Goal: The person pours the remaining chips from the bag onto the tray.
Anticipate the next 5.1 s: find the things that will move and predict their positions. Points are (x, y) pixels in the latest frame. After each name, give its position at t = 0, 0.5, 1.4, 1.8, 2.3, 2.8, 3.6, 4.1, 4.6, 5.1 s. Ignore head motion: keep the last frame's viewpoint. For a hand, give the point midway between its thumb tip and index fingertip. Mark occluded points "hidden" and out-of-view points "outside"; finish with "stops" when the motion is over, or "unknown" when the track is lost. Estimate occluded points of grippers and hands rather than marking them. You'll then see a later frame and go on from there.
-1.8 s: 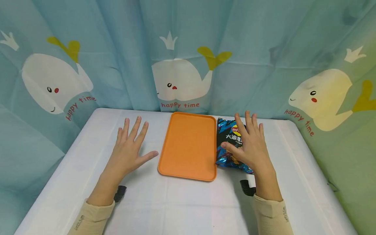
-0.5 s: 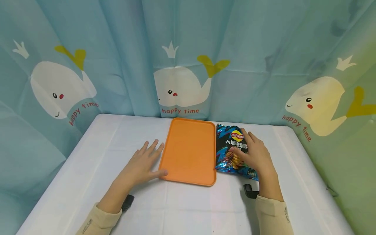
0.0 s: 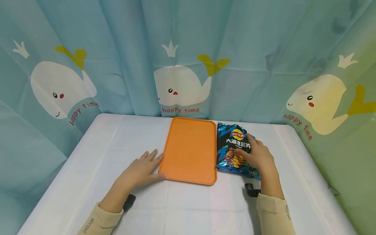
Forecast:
blue Lay's chip bag: (236, 149) (237, 150) (235, 148) (235, 146) (230, 140) (229, 133) (238, 133) (227, 138) (221, 139) (219, 138)
right hand: (242, 142) (249, 145) (253, 137) (253, 134) (248, 131) (250, 129) (257, 128) (247, 127) (238, 125) (231, 123)

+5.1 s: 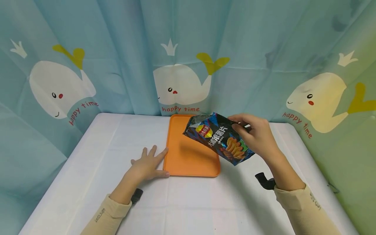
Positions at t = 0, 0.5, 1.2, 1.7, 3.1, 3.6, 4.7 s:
right hand: (232, 122) (224, 121) (216, 122) (213, 123) (211, 123) (210, 125) (210, 121)

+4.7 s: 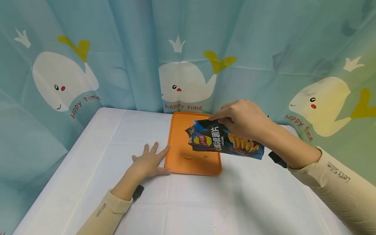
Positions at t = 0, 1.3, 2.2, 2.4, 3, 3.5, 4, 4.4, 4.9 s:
blue Lay's chip bag: (224, 138) (229, 139) (230, 138) (231, 138) (230, 138) (234, 138) stops
right hand: (216, 121) (220, 118) (222, 116) stops

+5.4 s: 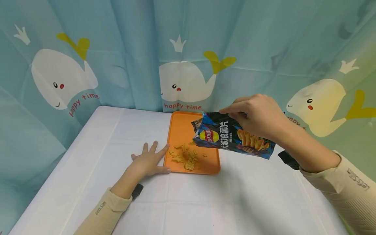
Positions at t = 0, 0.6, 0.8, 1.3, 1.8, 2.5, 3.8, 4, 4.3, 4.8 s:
right hand: (225, 115) (225, 114) (226, 113) (226, 113) (226, 112) (226, 111) (223, 114) (225, 113) (238, 108) (263, 126)

